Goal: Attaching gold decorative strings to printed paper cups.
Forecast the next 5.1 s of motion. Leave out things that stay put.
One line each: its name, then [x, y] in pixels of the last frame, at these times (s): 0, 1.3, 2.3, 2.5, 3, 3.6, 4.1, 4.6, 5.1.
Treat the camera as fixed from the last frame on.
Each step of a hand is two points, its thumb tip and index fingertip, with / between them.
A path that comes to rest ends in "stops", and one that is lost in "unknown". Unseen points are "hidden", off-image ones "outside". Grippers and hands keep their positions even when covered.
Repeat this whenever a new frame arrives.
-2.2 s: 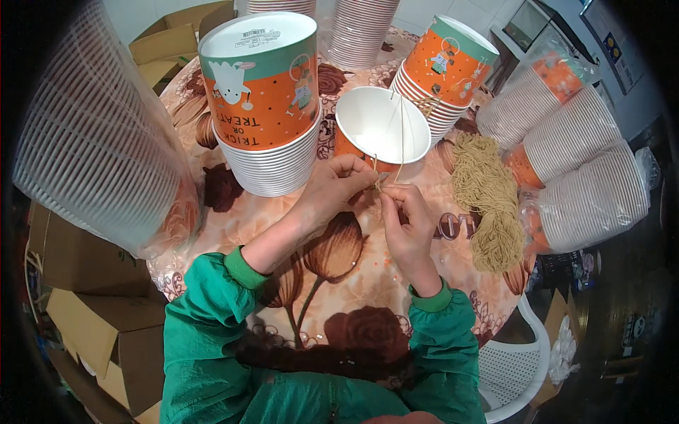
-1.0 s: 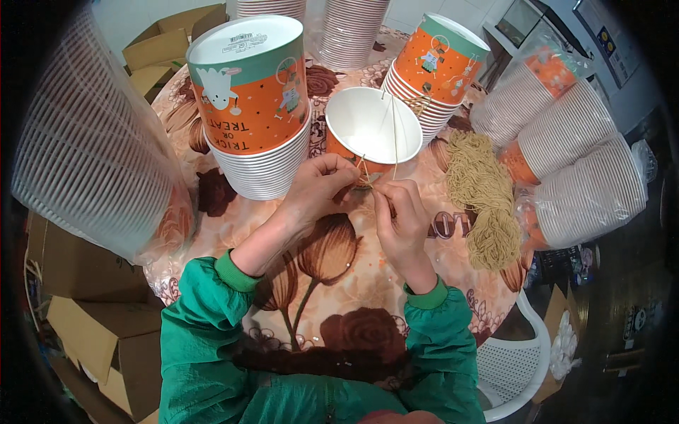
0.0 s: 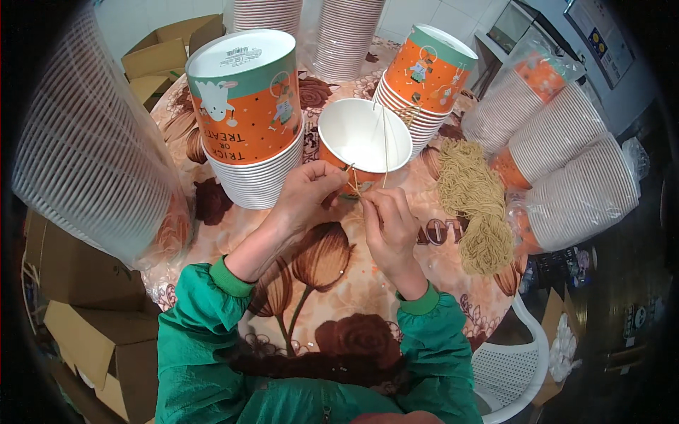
left hand: [347, 174]/[344, 182] [350, 176]/[350, 184] [356, 195]/[356, 196] [355, 203]/[354, 202] [350, 194]/[353, 193] [350, 184]/[349, 185] [351, 189]/[350, 189] [354, 179]/[348, 183] [353, 181]/[347, 188]
right hand: [368, 201]/[370, 196] [374, 194]/[373, 190] [368, 203]/[373, 197] [368, 206]/[372, 204] [364, 219]/[366, 213] [354, 212]/[357, 205] [358, 217]/[352, 211] stops

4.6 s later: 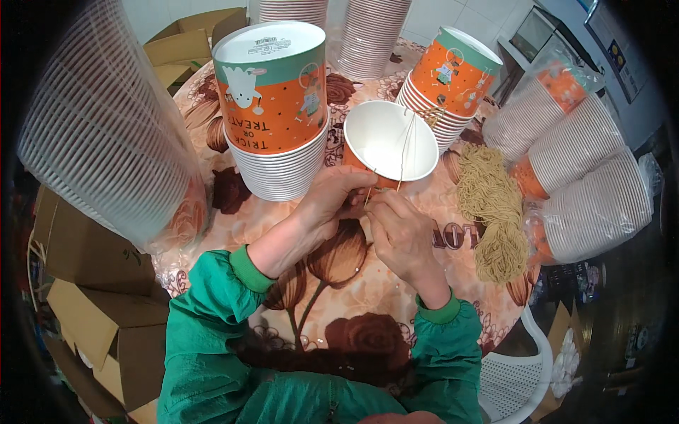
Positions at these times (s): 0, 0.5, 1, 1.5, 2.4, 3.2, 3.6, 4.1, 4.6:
orange printed paper cup: [388, 151] [387, 150] [387, 150] [388, 150] [387, 155] [398, 165] [398, 158] [397, 152] [403, 161]
gold string: [401, 178] [402, 177] [401, 177] [411, 174] [428, 177] [420, 207] [420, 200] [423, 184] [403, 169]
left hand: [375, 176]/[369, 181] [375, 179]/[368, 185] [372, 180]/[365, 186] [380, 189]/[380, 169] [372, 182]/[363, 166] [367, 168]/[358, 167] [368, 177]/[360, 167] [370, 178]/[364, 172] [359, 180]/[359, 171]
right hand: [378, 216]/[374, 212] [375, 215]/[372, 209] [374, 213]/[375, 212] [379, 212]/[386, 210] [439, 179]/[449, 165] [449, 176]/[449, 171] [446, 180]/[455, 167] [433, 191]/[447, 162] [446, 176]/[443, 170]

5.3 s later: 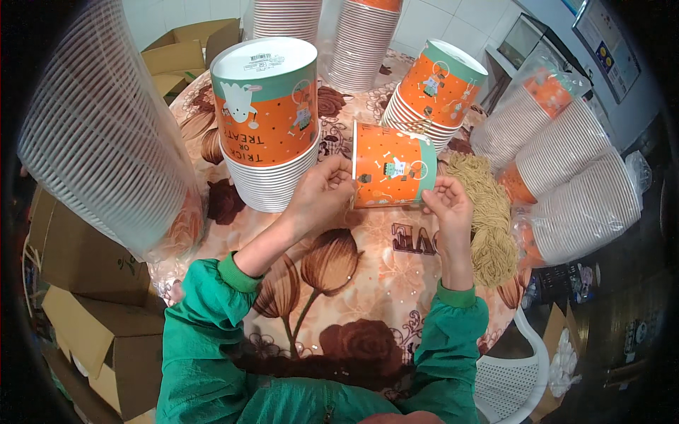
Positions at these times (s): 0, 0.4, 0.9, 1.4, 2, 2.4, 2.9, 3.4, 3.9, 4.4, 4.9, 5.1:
orange printed paper cup: [393, 165] [385, 162] [391, 149] [403, 148] [395, 148] [400, 185] [379, 184] [381, 197] [377, 194] stops
gold string: [388, 206] [388, 201] hidden hidden hidden hidden [375, 228] [396, 195] [395, 198] [390, 200] stops
left hand: [356, 182]/[357, 178] [353, 176]/[354, 174] [364, 190]/[367, 175] [346, 193]/[357, 181] [352, 206]/[355, 181] [354, 212]/[359, 190] [365, 187]/[369, 178] [373, 207]/[383, 200] [378, 200]/[382, 190] stops
right hand: [426, 190]/[432, 181] [428, 192]/[431, 182] [441, 188]/[450, 169] [441, 184]/[447, 172] [460, 181]/[461, 166] [436, 184]/[443, 168] [397, 207]/[399, 192] [410, 199]/[412, 185] [403, 205]/[412, 198] stops

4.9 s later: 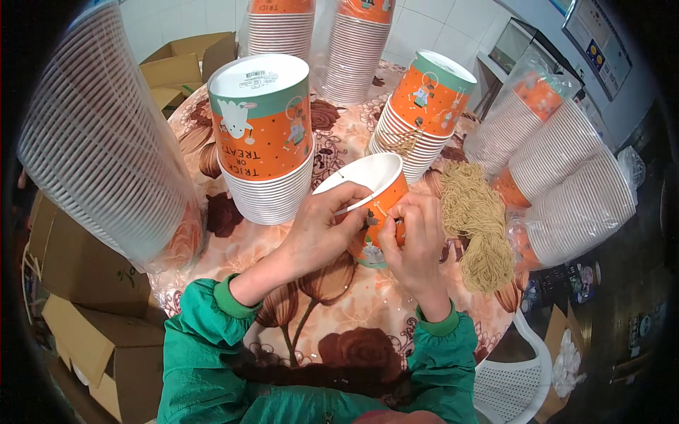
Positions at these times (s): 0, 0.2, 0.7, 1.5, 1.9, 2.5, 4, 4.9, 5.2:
orange printed paper cup: [368, 207] [367, 207] [364, 180] [384, 175] [372, 186] [378, 189] [379, 200] stops
gold string: [382, 211] [383, 211] [397, 221] [364, 219] [369, 210] [376, 196] [390, 209] [381, 213] [381, 210]
left hand: [366, 208]/[372, 200] [368, 212]/[373, 203] [368, 230]/[379, 218] [353, 225]/[360, 216] [345, 230]/[352, 214] [366, 197]/[352, 165] [376, 223]/[383, 195] [369, 212]/[373, 196] [368, 210]/[369, 193]
right hand: [393, 218]/[399, 211] [393, 218]/[400, 210] [421, 197]/[417, 202] [425, 198]/[434, 183] [404, 210]/[406, 203] [373, 231]/[386, 229] [394, 219]/[401, 211] [383, 223]/[395, 217] [389, 224]/[401, 217]

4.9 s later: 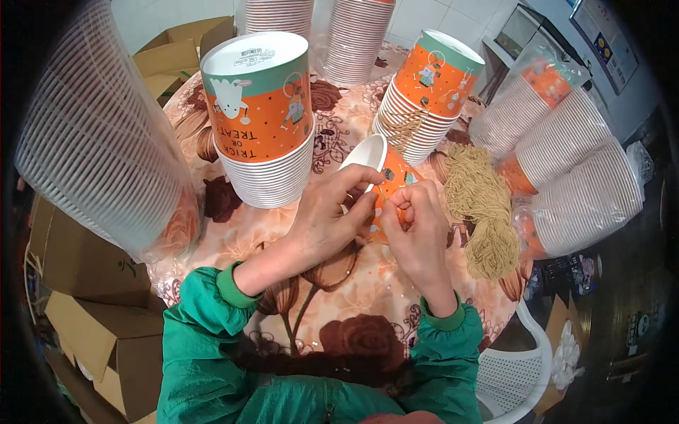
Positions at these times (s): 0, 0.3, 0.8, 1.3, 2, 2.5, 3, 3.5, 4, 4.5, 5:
orange printed paper cup: [384, 185] [386, 185] [384, 186] [381, 188] [373, 193] [388, 177] [396, 153] [398, 136] [415, 156] [390, 185] [387, 184]
gold string: [384, 196] [385, 193] [384, 199] [389, 212] [373, 193] [384, 187] [362, 196] [352, 195] [356, 200] [357, 167] hidden
left hand: [372, 195]/[376, 178] [371, 192]/[372, 175] [372, 199]/[380, 187] [372, 200]/[371, 191] [359, 176]/[347, 148] [347, 164]/[341, 137] [355, 172]/[355, 166] [344, 172]/[382, 204] [334, 158]/[337, 162] [363, 175]/[366, 163] [364, 171]/[348, 160]
right hand: [387, 206]/[400, 200] [393, 207]/[405, 200] [388, 210]/[398, 208] [398, 201]/[406, 195] [416, 187]/[419, 174] [433, 181]/[434, 169] [438, 185]/[442, 178] [449, 183]/[454, 176] [465, 187]/[468, 181] [416, 201]/[414, 194] [437, 200]/[433, 204]

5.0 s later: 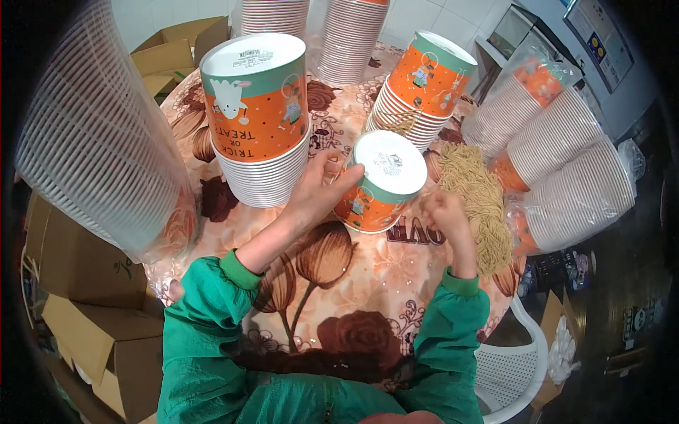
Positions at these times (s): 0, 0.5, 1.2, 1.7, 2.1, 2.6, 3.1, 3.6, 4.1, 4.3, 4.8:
orange printed paper cup: [380, 182] [373, 178] [421, 83] [457, 25] [451, 35] [452, 49] [440, 58] [435, 62] [439, 61] [438, 64] [436, 70]
left hand: [358, 170]/[342, 159] [351, 158]/[349, 148] [369, 79]/[354, 57] outside [443, 8]/outside [435, 22]/[424, 8] [429, 35]/[421, 25] [410, 50]/[408, 54] [409, 53]/[412, 56] [407, 56]/[413, 58] [402, 62]/[408, 64]
right hand: [429, 197]/[426, 201] [406, 202]/[405, 210] [461, 140]/[454, 135] [476, 76]/[487, 61] [467, 81]/[478, 68] [467, 90]/[470, 77] [466, 93]/[464, 83] [463, 98]/[458, 86] [458, 95]/[454, 82] [457, 96]/[453, 84] [457, 100]/[453, 89]

